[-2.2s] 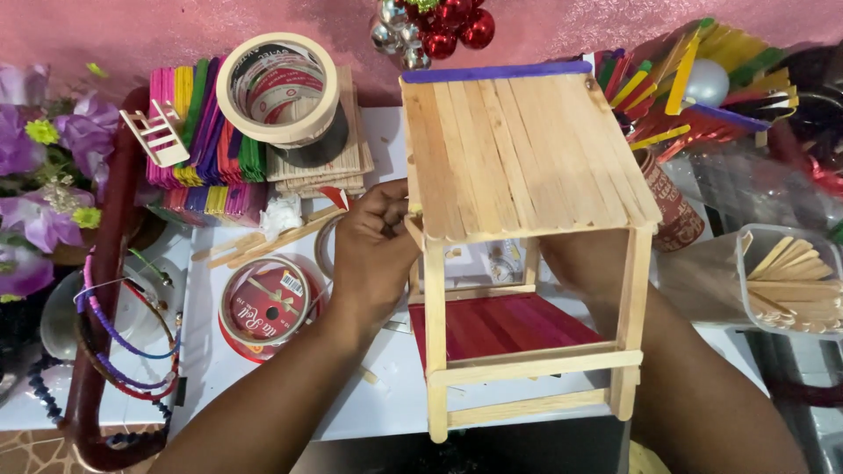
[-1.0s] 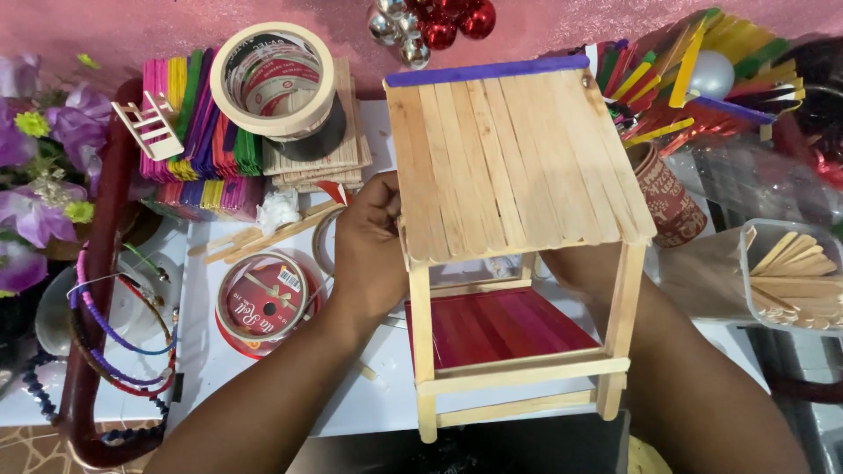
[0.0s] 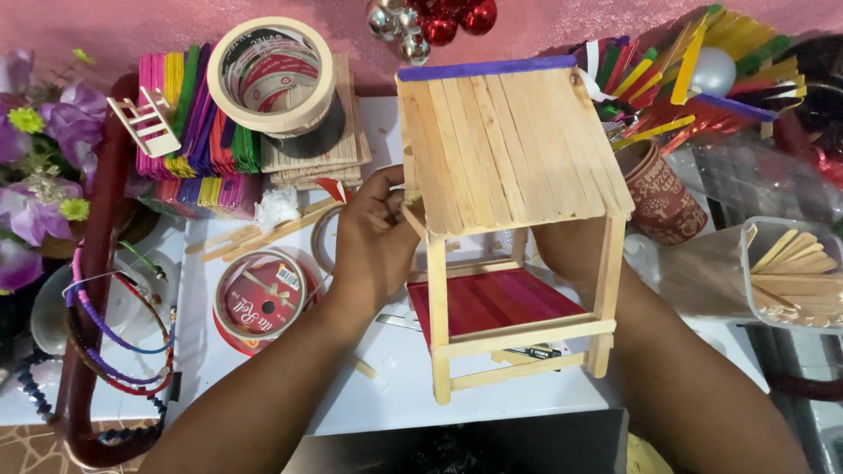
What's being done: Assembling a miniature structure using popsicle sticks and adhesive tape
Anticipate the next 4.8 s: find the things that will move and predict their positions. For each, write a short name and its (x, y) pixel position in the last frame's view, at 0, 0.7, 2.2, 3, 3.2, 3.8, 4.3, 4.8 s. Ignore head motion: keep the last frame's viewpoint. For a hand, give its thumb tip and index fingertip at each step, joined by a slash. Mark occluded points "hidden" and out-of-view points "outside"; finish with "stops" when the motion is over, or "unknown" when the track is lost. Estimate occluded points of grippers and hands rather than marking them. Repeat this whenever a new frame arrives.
popsicle stick house: (510, 234) (502, 245) (500, 220) (494, 218) (491, 215) (494, 206) (517, 197) (517, 195)
left hand: (435, 198)/(425, 171) (442, 201)/(432, 178) (410, 216)/(413, 165) (394, 213)/(424, 192) (390, 215)/(418, 189) (391, 208)/(394, 175) (408, 207)/(404, 176) (388, 201)/(401, 172)
right hand: (516, 224)/(511, 203) (513, 223)/(508, 203) (499, 188)/(495, 163) (510, 194)/(504, 175) (507, 200)/(507, 184) (557, 183)/(577, 103) (620, 161)/(610, 106) (621, 177)/(629, 146)

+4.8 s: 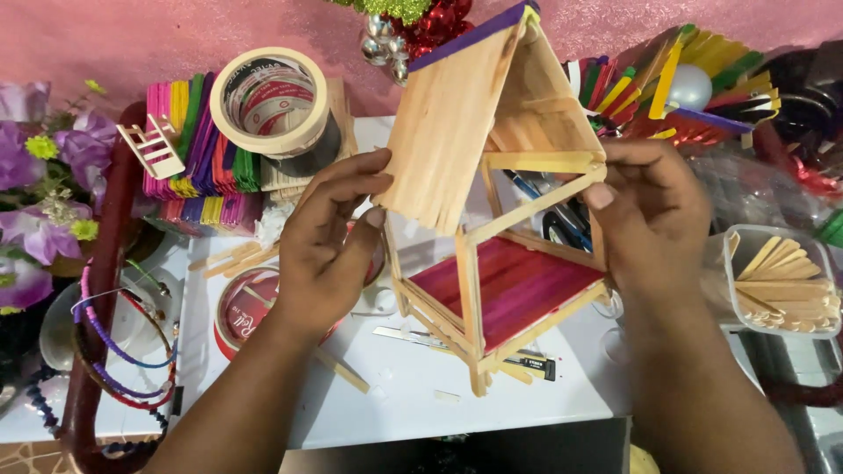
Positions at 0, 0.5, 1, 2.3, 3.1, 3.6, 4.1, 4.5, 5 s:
popsicle stick house: (494, 204) (469, 191) (459, 181) (457, 204) (456, 200) (456, 191) (458, 200) (464, 194) (467, 193)
left hand: (373, 212)/(384, 184) (357, 192)/(360, 170) (361, 189)/(333, 144) (361, 206)/(364, 160) (362, 201)/(363, 155) (353, 204)/(356, 150) (384, 319)/(350, 162) (417, 365)/(380, 172) (434, 342)/(348, 172)
right hand: (590, 185)/(599, 156) (564, 228)/(585, 192) (564, 231)/(575, 194) (512, 160)/(495, 163) (523, 168)/(496, 172) (525, 170)/(502, 147) (572, 166)/(552, 166) (502, 215)/(495, 168) (496, 213)/(494, 173)

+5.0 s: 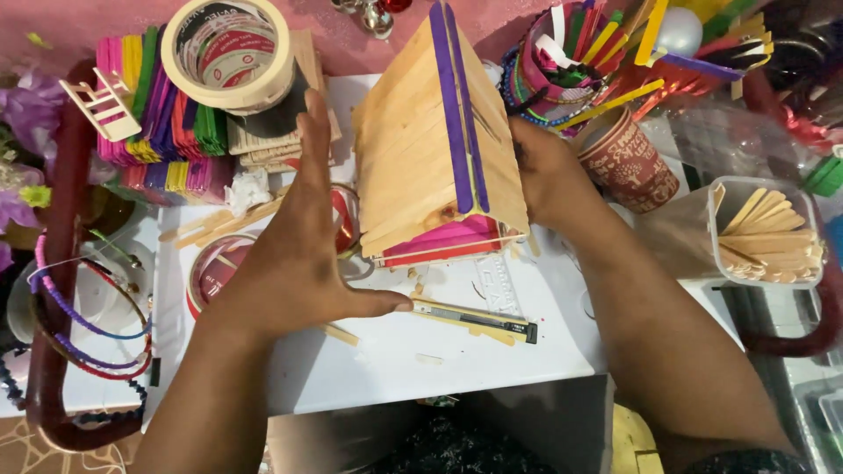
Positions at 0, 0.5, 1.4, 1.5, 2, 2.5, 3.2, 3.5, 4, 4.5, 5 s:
popsicle stick house: (441, 147) (433, 167) (416, 103) (402, 103) (344, 122) (392, 114) (409, 138) (418, 148) (539, 52) (507, 53) (458, 102)
left hand: (411, 305)/(305, 120) (392, 286)/(370, 181) (318, 187)/(307, 119) (322, 186)/(324, 120) (358, 168)/(365, 122) (397, 162)/(427, 119) (402, 193)/(430, 169) (405, 205)/(428, 195) (360, 222)/(362, 246) (383, 221)/(387, 154) (393, 240)/(387, 228)
right hand: (476, 172)/(475, 131) (475, 184)/(474, 159) (579, 147)/(534, 153) (594, 160)/(538, 157) (530, 271)/(503, 234) (544, 299)/(516, 253) (562, 211)/(519, 190) (564, 236)/(533, 212) (640, 183)/(625, 148) (583, 181)/(573, 156) (531, 225)/(514, 193)

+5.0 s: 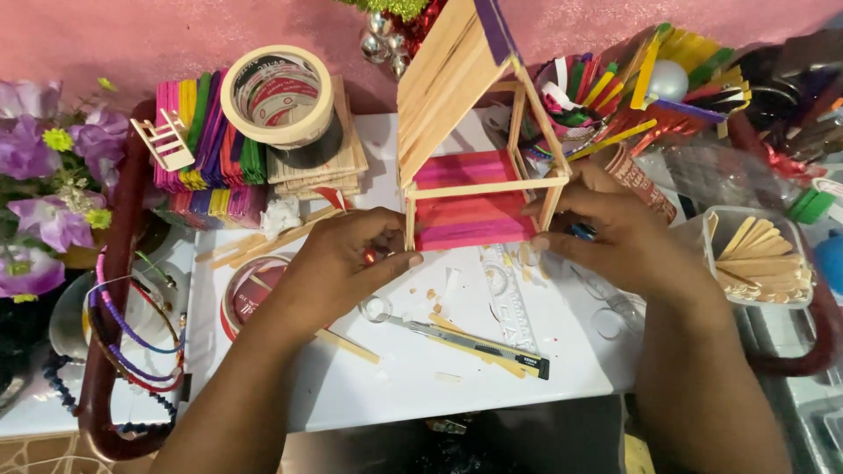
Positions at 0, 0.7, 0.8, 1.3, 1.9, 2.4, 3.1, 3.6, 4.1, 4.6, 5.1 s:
popsicle stick house: (477, 138) (456, 146) (457, 140) (458, 155) stops
utility knife: (474, 345) (474, 345) (474, 345) (474, 345) (464, 298) (475, 310) (485, 306) stops
short cut popsicle stick piece: (348, 346) (348, 346) (348, 346) (348, 346) (348, 346) (354, 344) (411, 260) (449, 296) (451, 313) stops
left hand: (415, 258)/(408, 247) (394, 250)/(403, 241) (393, 242)/(403, 234) (380, 319)/(382, 296) (346, 296)/(350, 296) (332, 349)/(333, 337) (390, 285)/(396, 276) (415, 281)/(413, 279) (393, 255)/(387, 233) (398, 238)/(393, 234) (397, 237)/(390, 233)
right hand: (539, 246)/(524, 217) (516, 231)/(517, 225) (518, 224)/(522, 223) (546, 252)/(528, 246) (489, 316)/(515, 315) (488, 316)/(508, 319) (486, 287)/(464, 257) (484, 293)/(487, 294) (527, 232)/(525, 228) (518, 232)/(517, 226) (516, 236)/(513, 229)

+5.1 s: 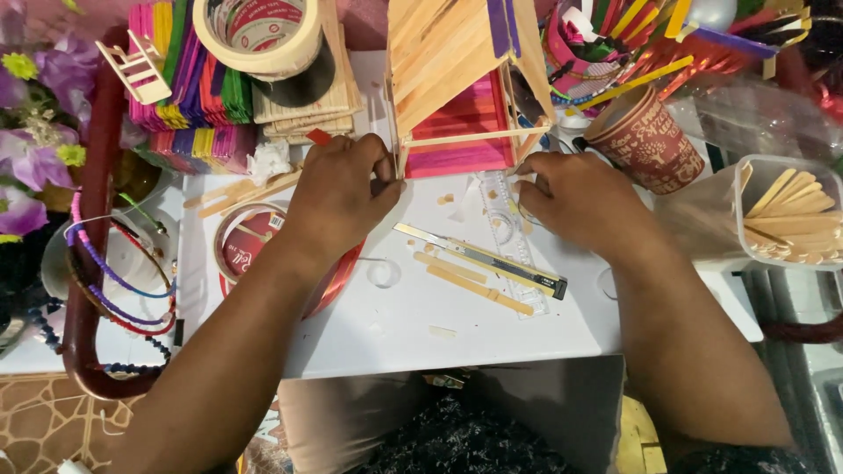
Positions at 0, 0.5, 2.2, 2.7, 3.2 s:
long plain popsicle stick: hidden hidden (757, 214) (469, 194) (454, 183)
left hand: (395, 185)/(388, 181) (394, 193)/(382, 183) (394, 187)/(385, 156) (393, 198)/(384, 186) (396, 192)/(395, 188)
right hand: (523, 187)/(521, 180) (609, 235)/(605, 217) (791, 221)/(786, 221) (536, 193)/(514, 190) (511, 184)/(492, 184)

